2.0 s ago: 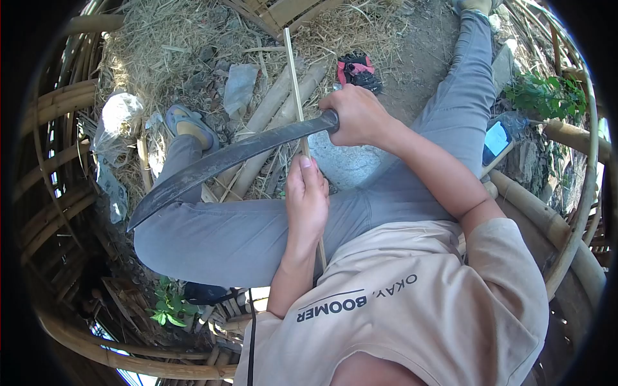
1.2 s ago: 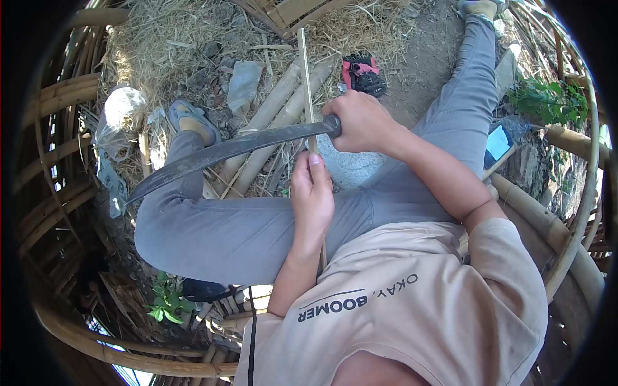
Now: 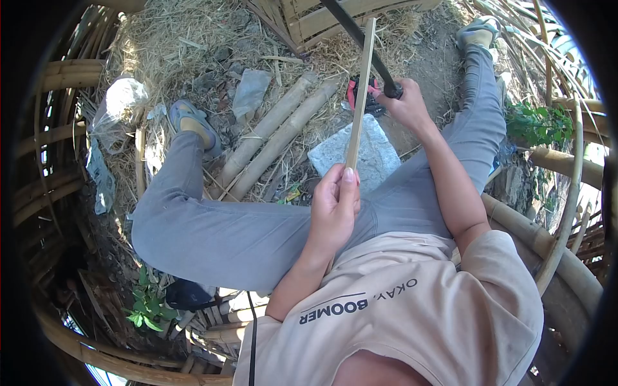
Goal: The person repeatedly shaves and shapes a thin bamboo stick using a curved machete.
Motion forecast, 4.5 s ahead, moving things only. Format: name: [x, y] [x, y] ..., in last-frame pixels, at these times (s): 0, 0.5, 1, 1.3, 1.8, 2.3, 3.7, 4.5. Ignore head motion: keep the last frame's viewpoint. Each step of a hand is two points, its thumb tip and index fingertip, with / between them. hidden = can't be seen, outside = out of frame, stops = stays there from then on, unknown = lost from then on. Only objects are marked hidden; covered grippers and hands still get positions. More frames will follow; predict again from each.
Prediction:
curved machete: [352, 29] [354, 18] [290, 55] [308, 32] [302, 68] [281, 83] [286, 131] [274, 142]
thin bamboo stick: [352, 154] [320, 151] [329, 142] [305, 147] [315, 138] [316, 156] [335, 163] [331, 157]
left hand: [350, 169]/[360, 181] [318, 168]/[331, 178] [327, 153]/[340, 154] [303, 152]/[319, 151] [313, 131]/[328, 135] [310, 147]/[322, 158] [341, 144]/[346, 157] [334, 152]/[343, 166]
right hand: [376, 95]/[379, 92] [376, 105]/[387, 116] [364, 129]/[376, 130] [364, 132]/[378, 135] [371, 132]/[382, 132] [358, 140]/[375, 138] [355, 146]/[364, 141] [367, 137]/[361, 124]

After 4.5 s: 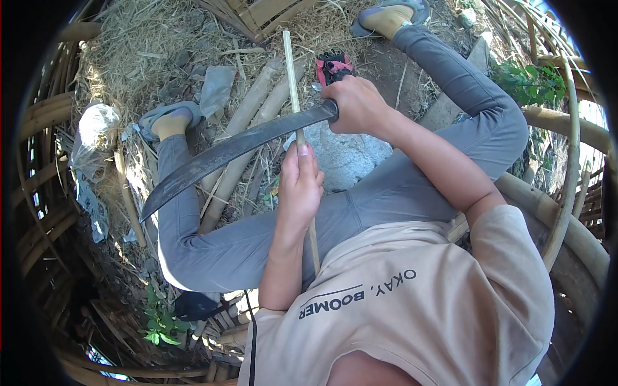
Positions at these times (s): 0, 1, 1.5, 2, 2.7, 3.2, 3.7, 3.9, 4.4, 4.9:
curved machete: [241, 142] [238, 137] [270, 47] [238, 127] [256, 72] [247, 77] [243, 112] [245, 97] outside [282, 4]
thin bamboo stick: [301, 150] [303, 144] [288, 151] [292, 157] [307, 146] [287, 148] [305, 140] [303, 139] [318, 130] [306, 148]
left hand: [303, 144]/[316, 157] [306, 143]/[318, 155] [292, 148]/[306, 159] [293, 147]/[306, 157] [317, 150]/[320, 162] [292, 144]/[303, 156] [318, 155]/[321, 163] [317, 155]/[322, 166] [316, 161]/[332, 178] [293, 143]/[315, 157]
right hand: [340, 118]/[333, 106] [339, 117]/[336, 106] [359, 71]/[359, 58] [328, 122]/[323, 112] [351, 79]/[351, 67] [346, 85]/[336, 67] [348, 92]/[346, 78] [351, 85]/[346, 68] [359, 48]/[370, 47] [341, 69]/[352, 70]

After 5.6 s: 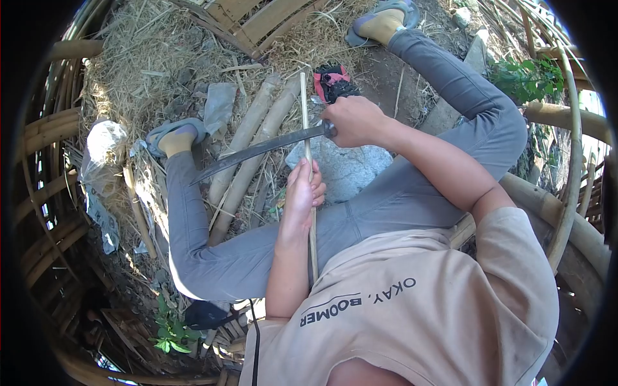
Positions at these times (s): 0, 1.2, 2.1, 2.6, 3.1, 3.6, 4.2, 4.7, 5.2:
curved machete: [266, 146] [250, 149] [250, 144] [251, 70] [264, 157] [254, 144] [263, 75] [249, 108] [248, 106]
thin bamboo stick: [310, 176] [303, 171] [303, 173] [299, 168] [304, 177] [306, 172] [300, 177] [306, 178] [297, 178]
left hand: [305, 158]/[316, 168] [302, 167]/[316, 179] [304, 168]/[314, 181] [303, 166]/[314, 178] [310, 164]/[314, 173] [318, 164]/[319, 174] [314, 167]/[313, 174] [321, 168]/[317, 175] [310, 164]/[307, 173]
right hand: [339, 132]/[338, 126] [336, 123]/[325, 106] [335, 123]/[323, 106] [346, 89]/[339, 78] [339, 126]/[329, 117] [340, 119]/[333, 109] [345, 94]/[342, 84] [345, 109]/[343, 99] [331, 112]/[329, 99]

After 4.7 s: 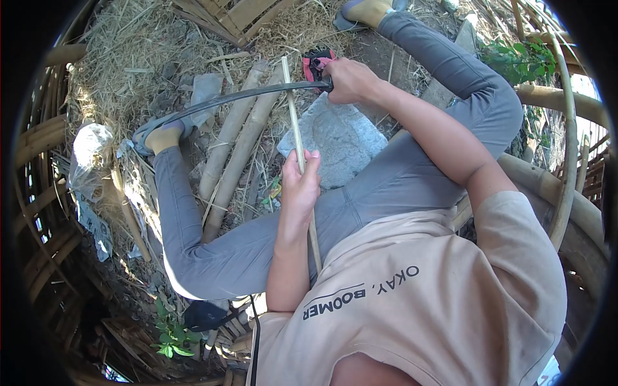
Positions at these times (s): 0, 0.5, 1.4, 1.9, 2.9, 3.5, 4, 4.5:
curved machete: [237, 96] [236, 93] [245, 82] [234, 74] [231, 105] [239, 71] [235, 74] [236, 60]
thin bamboo stick: [301, 162] [292, 163] [294, 162] [304, 155] [303, 154] [312, 149] [303, 149] [303, 149]
left hand: [317, 151]/[313, 159] [305, 147]/[302, 157] [307, 147]/[307, 155] [328, 158]/[320, 161] [326, 159]/[318, 165] [334, 160]/[325, 164] [326, 162]/[319, 171] [326, 162]/[318, 169]
right hand: [337, 91]/[334, 82] [323, 94]/[320, 81] [317, 95]/[326, 86] [330, 78]/[325, 67] [328, 83]/[325, 73] [334, 71]/[336, 61] [336, 73]/[330, 60] [336, 64]/[331, 51]

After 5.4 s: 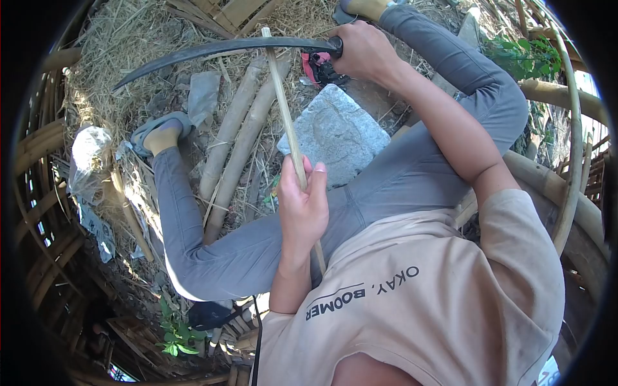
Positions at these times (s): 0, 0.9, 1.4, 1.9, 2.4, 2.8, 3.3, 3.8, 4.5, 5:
curved machete: [232, 44] [227, 132] [239, 146] [243, 166] [238, 145] [240, 151] [239, 73] [247, 162] [277, 19] [287, 18]
thin bamboo stick: [295, 151] [295, 153] [300, 165] [299, 164] [296, 160] [294, 160] [283, 161] [299, 163] [294, 153] [286, 155]
left hand: [320, 166]/[314, 175] [320, 159]/[312, 169] [314, 147]/[313, 153] [311, 152]/[307, 153] [312, 162]/[305, 161] [309, 165]/[303, 162] [303, 157]/[296, 162] [315, 156]/[309, 160] [318, 158]/[310, 162] [278, 150]/[298, 147]
right hand: [333, 59]/[331, 47] [328, 103]/[319, 92] [322, 142]/[323, 131] [326, 144]/[326, 133] [328, 117]/[323, 107] [325, 111]/[321, 101] [333, 81]/[327, 70] [326, 120]/[321, 110] [352, 49]/[353, 38] [334, 60]/[338, 54]

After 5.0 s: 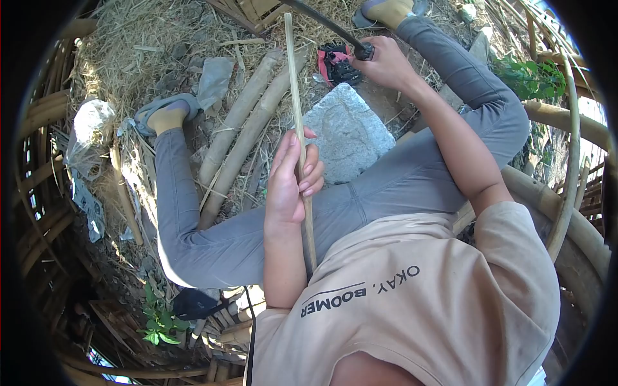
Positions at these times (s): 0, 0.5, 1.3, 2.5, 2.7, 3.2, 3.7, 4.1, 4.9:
curved machete: [314, 14] [246, 78] [243, 71] [252, 95] [251, 71] [245, 56] [242, 107] [251, 67] [244, 107]
thin bamboo stick: [300, 142] [295, 138] [295, 138] [312, 142] [305, 141] [308, 142] [312, 141] [305, 144] [312, 151]
left hand: [292, 136]/[312, 136] [283, 131]/[306, 132] [288, 104]/[305, 115] [319, 110]/[328, 123] [313, 113]/[322, 126] [316, 111]/[326, 123] [319, 116]/[321, 126] [309, 115]/[316, 132] [315, 117]/[321, 131]
right hand: [353, 59]/[356, 54] [338, 91]/[341, 81] [337, 89]/[345, 80] [355, 84]/[342, 63] [359, 67]/[351, 50] [340, 76]/[341, 68] [347, 93]/[337, 76] [353, 66]/[352, 56] [344, 98]/[334, 84]

